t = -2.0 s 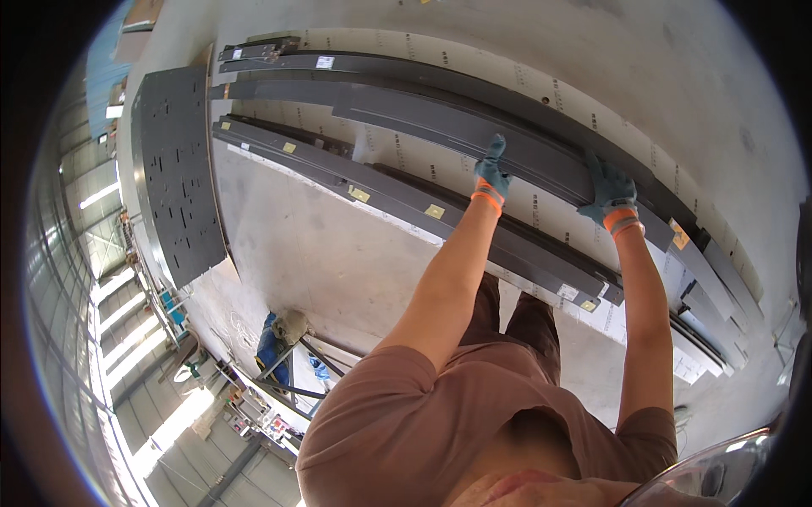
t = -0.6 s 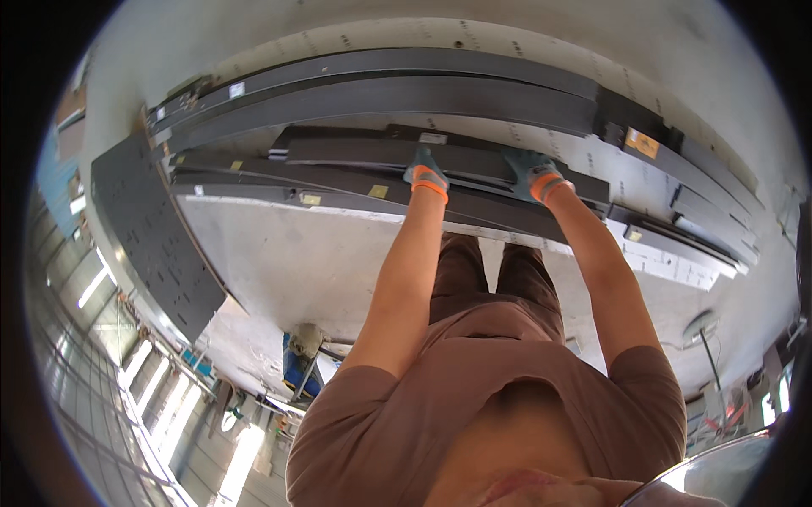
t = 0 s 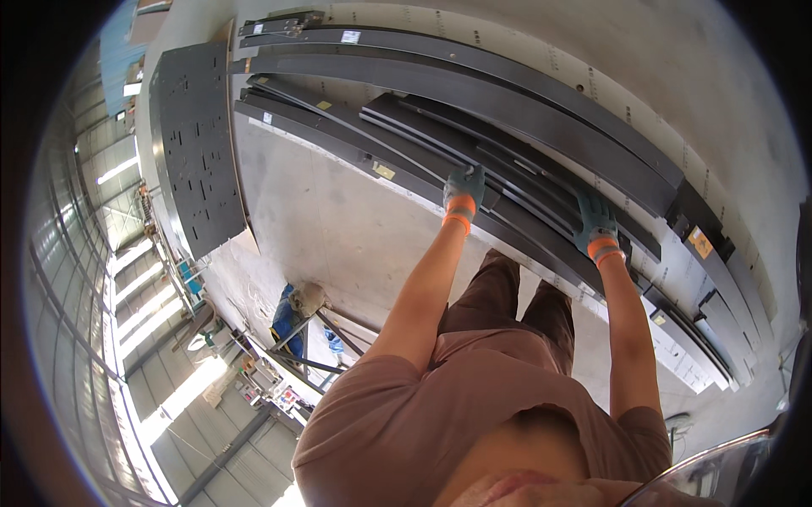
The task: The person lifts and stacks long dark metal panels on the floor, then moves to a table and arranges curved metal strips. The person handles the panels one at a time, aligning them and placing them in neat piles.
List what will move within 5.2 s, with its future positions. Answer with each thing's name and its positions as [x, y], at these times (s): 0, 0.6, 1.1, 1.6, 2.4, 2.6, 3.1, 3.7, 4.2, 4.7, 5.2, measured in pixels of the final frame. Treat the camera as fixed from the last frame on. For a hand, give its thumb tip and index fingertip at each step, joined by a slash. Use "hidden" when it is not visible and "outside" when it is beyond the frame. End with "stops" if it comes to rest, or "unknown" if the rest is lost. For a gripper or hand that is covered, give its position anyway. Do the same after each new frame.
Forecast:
long plain dark strip: [472, 203] [480, 193] [473, 179] [442, 166] [423, 232] [412, 287] [411, 334] [415, 313] [411, 274] [375, 232] [359, 255]
long dark strip with holes and white label: hidden hidden hidden hidden [483, 190] [483, 190] [483, 190] [481, 186] [440, 201] [388, 232] [375, 249]
left hand: [482, 168]/[477, 170] [441, 179]/[454, 150] [442, 160]/[437, 161] [405, 124]/[383, 129] [381, 221]/[376, 198] [361, 287]/[370, 262] [362, 313]/[367, 315] [375, 282]/[380, 286] [382, 241]/[390, 245] [361, 220]/[384, 207] [347, 236]/[358, 227]
right hand: [579, 227]/[582, 194] [555, 248]/[550, 229] [561, 242]/[560, 230] [565, 249]/[567, 235] [559, 314]/[568, 281] [571, 326]/[575, 299] [543, 347]/[541, 330] [530, 223]/[538, 198] [511, 272]/[522, 241] [465, 344]/[483, 315] [460, 349]/[470, 313]

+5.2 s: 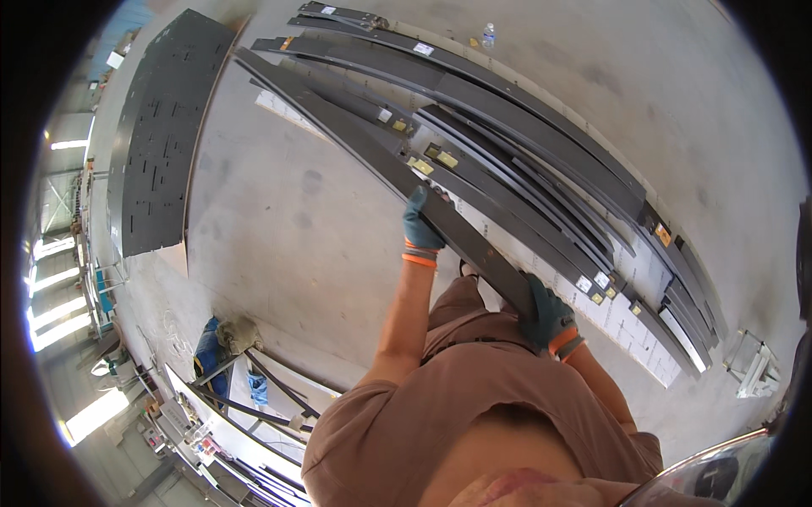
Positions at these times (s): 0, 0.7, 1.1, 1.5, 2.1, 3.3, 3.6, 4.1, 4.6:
long plain dark strip: [425, 213] [354, 262] [363, 306] [366, 374] [405, 393] [402, 425] [404, 424] [394, 412] [402, 398]
long dark strip with holes and white label: [438, 213] [335, 328] [341, 383] [342, 444] [368, 458] [383, 483] stops
left hand: [419, 190]/[430, 186] [285, 347]/[298, 338] [320, 419]/[326, 413] [328, 476]/[326, 472] [365, 483]/[362, 476] [380, 496]/[391, 495] [394, 495]/[394, 503] stops
right hand: [520, 315]/[531, 275] [558, 311]/[547, 288] [506, 312]/[467, 282] [410, 334]/[371, 330] [306, 372]/[294, 381] [300, 456]/[301, 460] [301, 458]/[303, 463] [328, 465]/[327, 471] [336, 474]/[333, 477]

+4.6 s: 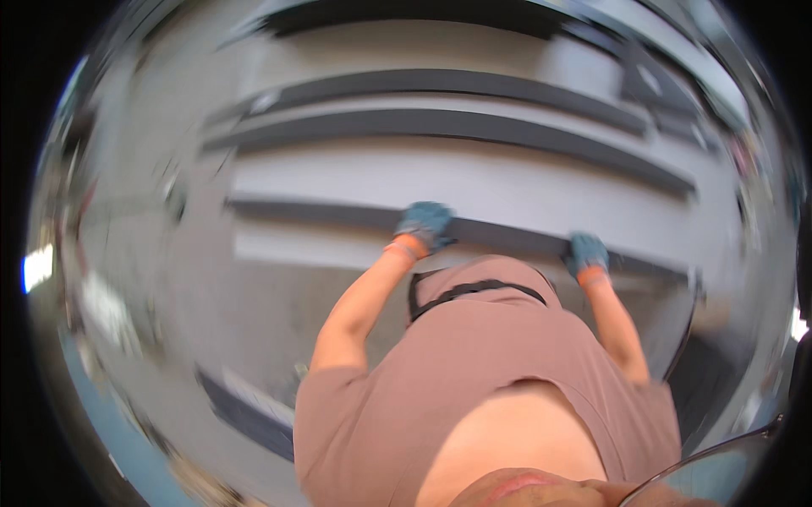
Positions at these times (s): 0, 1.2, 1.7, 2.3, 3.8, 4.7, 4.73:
long dark strip with holes and white label: [469, 231] [487, 228] [467, 172] [452, 136] [461, 138] [461, 131] [461, 131]
left hand: [453, 239]/[446, 219] [431, 239]/[430, 210] [422, 187]/[418, 155] [396, 149]/[393, 119] [375, 145]/[375, 115] [379, 144]/[365, 110] [382, 148]/[366, 116]
right hand: [565, 257]/[572, 240] [553, 255]/[559, 234] [561, 213]/[567, 180] [539, 160]/[537, 129] [521, 153]/[523, 138] [526, 217]/[536, 179] [529, 232]/[537, 193]

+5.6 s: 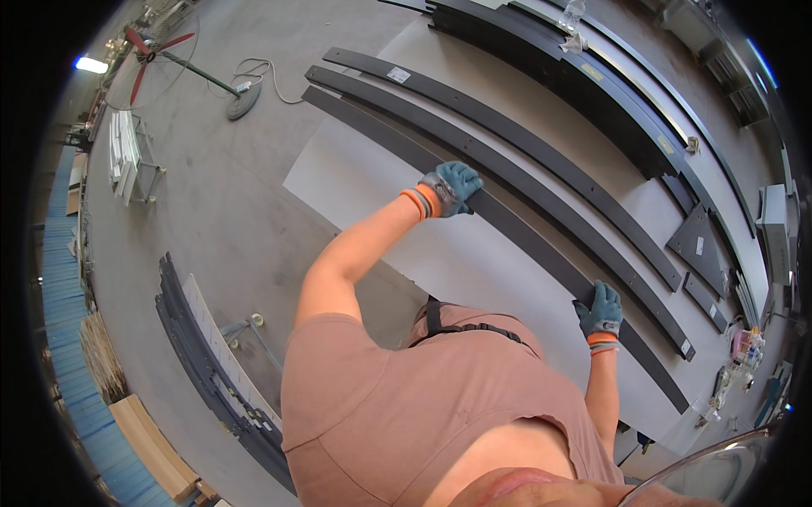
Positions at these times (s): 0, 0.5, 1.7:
long plain dark strip: [514, 228] [518, 184] [545, 211]
left hand: [465, 211]/[478, 184] [460, 163]/[471, 138] [438, 150]/[455, 127]
right hand: [577, 306]/[598, 282] [582, 249]/[598, 226] [564, 237]/[577, 227]

